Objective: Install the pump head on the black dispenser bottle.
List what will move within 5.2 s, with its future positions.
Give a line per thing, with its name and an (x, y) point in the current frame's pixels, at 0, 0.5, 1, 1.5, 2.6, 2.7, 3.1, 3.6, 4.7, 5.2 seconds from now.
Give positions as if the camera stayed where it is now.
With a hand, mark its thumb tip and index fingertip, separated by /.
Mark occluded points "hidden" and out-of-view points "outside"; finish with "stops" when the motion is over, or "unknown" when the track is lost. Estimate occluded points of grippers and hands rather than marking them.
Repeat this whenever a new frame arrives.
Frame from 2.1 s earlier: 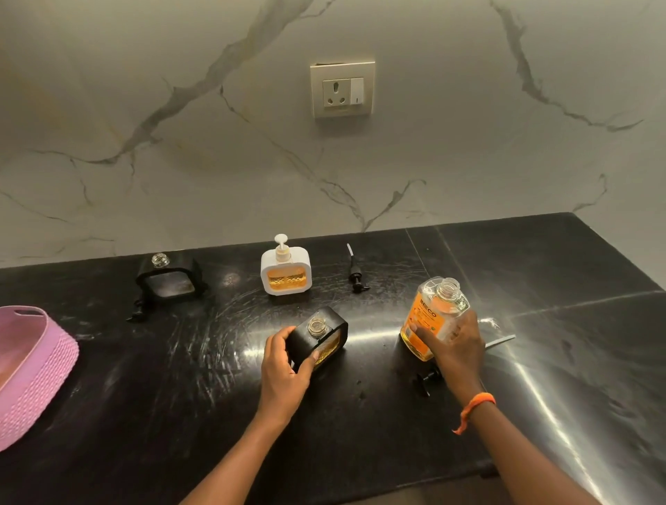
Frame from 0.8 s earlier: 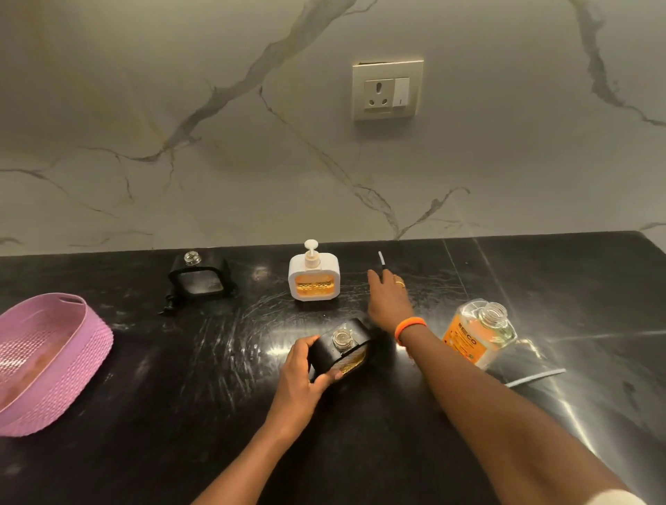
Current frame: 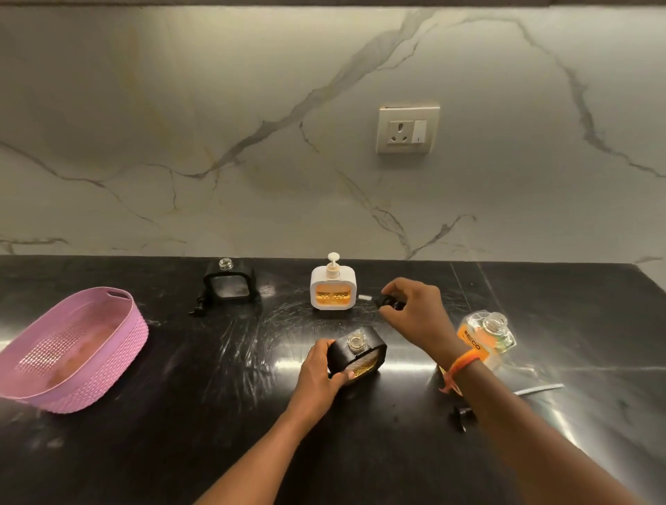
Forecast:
black dispenser bottle: (358, 355) (358, 365) (351, 376) (353, 378) (351, 380) (353, 379) (353, 380) (344, 380) (372, 341) (399, 300)
black pump head with short tube: (387, 302) (382, 322) (358, 348) (357, 350) (357, 348) (357, 349) (357, 349) (357, 347) (374, 316) (402, 278)
left hand: (353, 372)/(343, 346) (348, 383)/(341, 355) (346, 392)/(339, 360) (350, 384)/(333, 346) (349, 385)/(347, 370) (350, 385)/(347, 371) (351, 384)/(349, 373) (348, 381)/(349, 371) (364, 338)/(365, 322) (394, 293)/(392, 282)
right hand: (382, 308)/(383, 296) (367, 328)/(372, 326) (348, 356)/(358, 353) (345, 366)/(354, 350) (342, 363)/(357, 346) (346, 362)/(357, 349) (347, 362)/(355, 351) (350, 354)/(355, 355) (384, 339)/(379, 320) (414, 293)/(404, 275)

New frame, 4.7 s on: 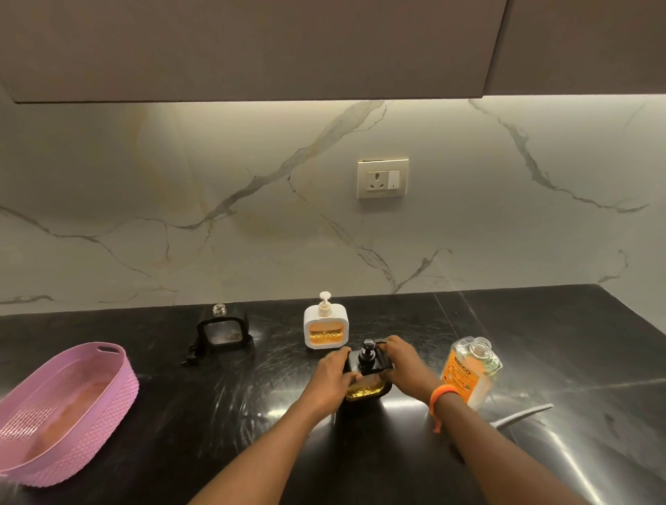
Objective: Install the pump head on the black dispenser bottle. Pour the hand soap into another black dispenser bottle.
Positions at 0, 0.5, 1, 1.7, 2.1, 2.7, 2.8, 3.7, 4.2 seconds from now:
black dispenser bottle: (367, 377) (389, 337) (392, 331) (386, 331) (399, 329) stops
black pump head with short tube: (368, 351) (390, 311) (393, 308) stops
black dispenser bottle: (223, 328) (223, 328) (223, 328) (223, 328) (223, 328) (229, 326) (230, 327) (232, 330) (267, 331)
left hand: (361, 374)/(360, 357) (384, 327)/(381, 317) (385, 323)/(372, 296) (294, 307)/(294, 291) (229, 315)/(225, 298) (209, 334)/(196, 303) (210, 332)/(199, 303) (210, 332)/(207, 309) (248, 331)/(242, 308)
right hand: (380, 373)/(373, 354) (403, 326)/(392, 309) (405, 322)/(397, 305) (376, 327)/(405, 318) (305, 318)/(325, 299) (225, 338)/(237, 305) (224, 338)/(235, 304) (240, 329)/(244, 304) (280, 325)/(278, 304)

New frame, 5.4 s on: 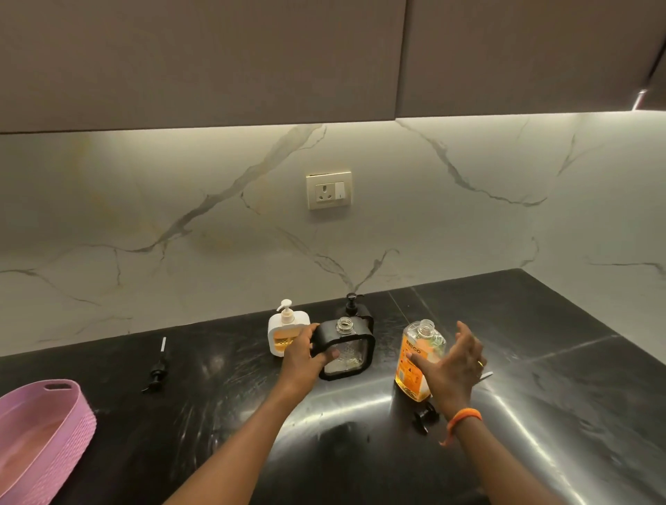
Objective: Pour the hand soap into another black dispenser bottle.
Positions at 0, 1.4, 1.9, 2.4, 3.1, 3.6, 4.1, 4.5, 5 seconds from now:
clear hand soap bottle with orange label: (418, 360) (364, 277) (363, 254) (369, 249) (367, 244) (367, 241) stops
black dispenser bottle: (344, 348) (321, 328) (318, 316) stops
left hand: (338, 350)/(329, 329) (312, 327)/(300, 304) (300, 314)/(288, 289) (297, 311)/(283, 285) (295, 309)/(279, 282) (297, 311)/(281, 285) stops
right hand: (408, 358)/(455, 327) (370, 297)/(369, 258) (368, 271)/(363, 233) (374, 269)/(361, 231) (368, 262)/(358, 224) (368, 260)/(357, 224) (370, 260)/(358, 224) (373, 260)/(360, 225) (374, 258)/(361, 223)

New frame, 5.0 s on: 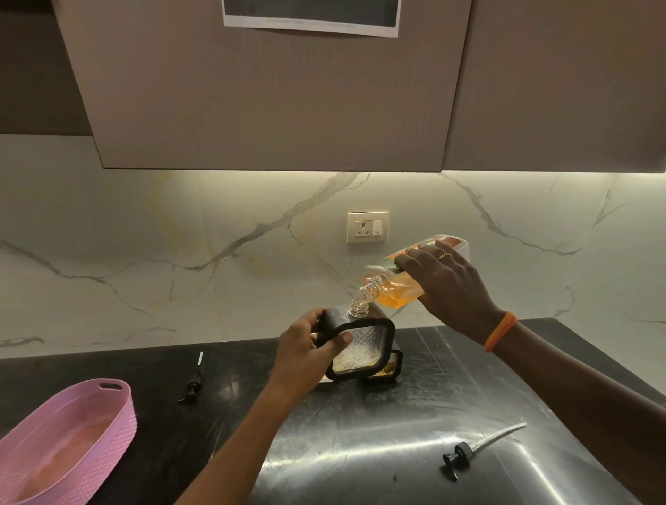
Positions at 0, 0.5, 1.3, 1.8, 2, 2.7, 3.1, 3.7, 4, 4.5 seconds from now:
right hand: (415, 291)/(405, 258) (417, 292)/(406, 258) (422, 290)/(409, 257) (423, 288)/(409, 257) (424, 289)/(409, 258) (425, 288)/(409, 256) (425, 286)/(409, 255) (430, 284)/(411, 254) stops

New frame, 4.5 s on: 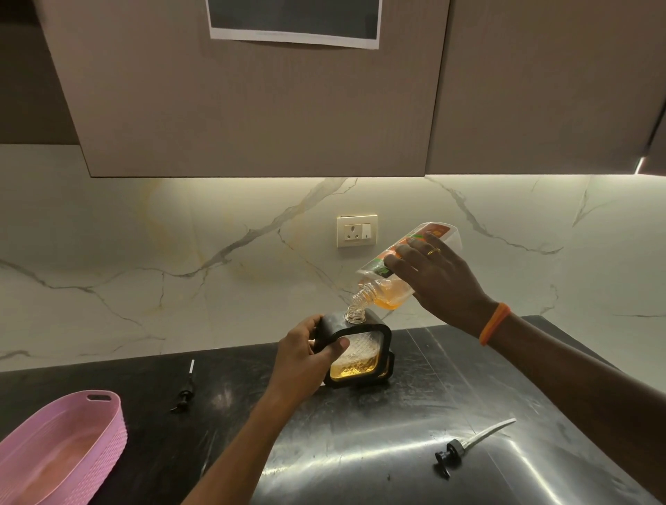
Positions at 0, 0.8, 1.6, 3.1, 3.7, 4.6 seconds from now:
clear hand soap bottle with orange label: (405, 269) (404, 265) (404, 257) (390, 245) (389, 246) (412, 278)
right hand: (417, 282)/(396, 255) (419, 281)/(396, 253) (417, 273)/(394, 246) (400, 259)/(373, 242) (398, 257)/(373, 244) (418, 296)/(399, 265)

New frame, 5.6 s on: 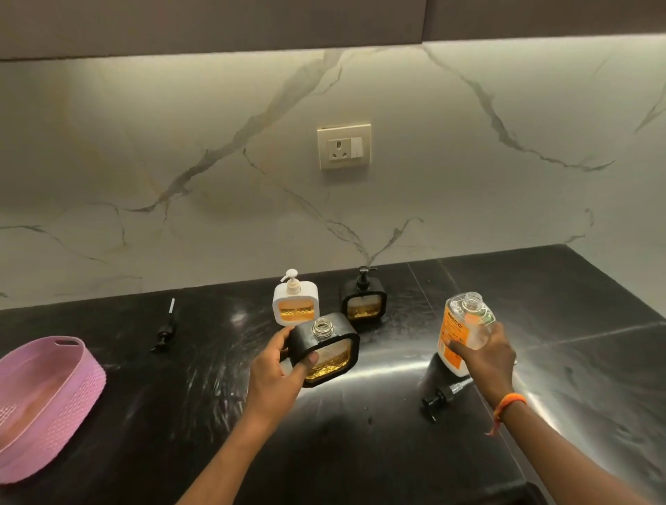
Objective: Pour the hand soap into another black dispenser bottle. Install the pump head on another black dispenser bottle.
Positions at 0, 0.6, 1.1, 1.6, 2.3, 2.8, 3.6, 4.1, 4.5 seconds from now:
black dispenser bottle: (325, 351) (313, 370) (305, 384) (302, 382) (298, 382) (298, 382) (298, 382) (298, 382) (305, 383)
black pump head with short tube: (165, 331) (165, 331) (165, 331) (165, 331) (165, 331) (167, 326) (210, 324) (266, 312) (312, 310)
left hand: (314, 357)/(300, 325) (306, 381)/(293, 353) (299, 396)/(282, 366) (294, 399)/(280, 368) (282, 400)/(264, 364) (159, 336)/(152, 312) (205, 323)/(197, 316) (230, 305)/(240, 315) (309, 395)/(278, 352)
right hand: (448, 344)/(480, 325) (449, 348)/(509, 325) (387, 387)/(403, 362) (293, 331)/(298, 331) (243, 347)/(246, 343) (203, 345)/(208, 337) (205, 343)/(200, 317) (244, 324)/(246, 310) (291, 318)/(294, 318)

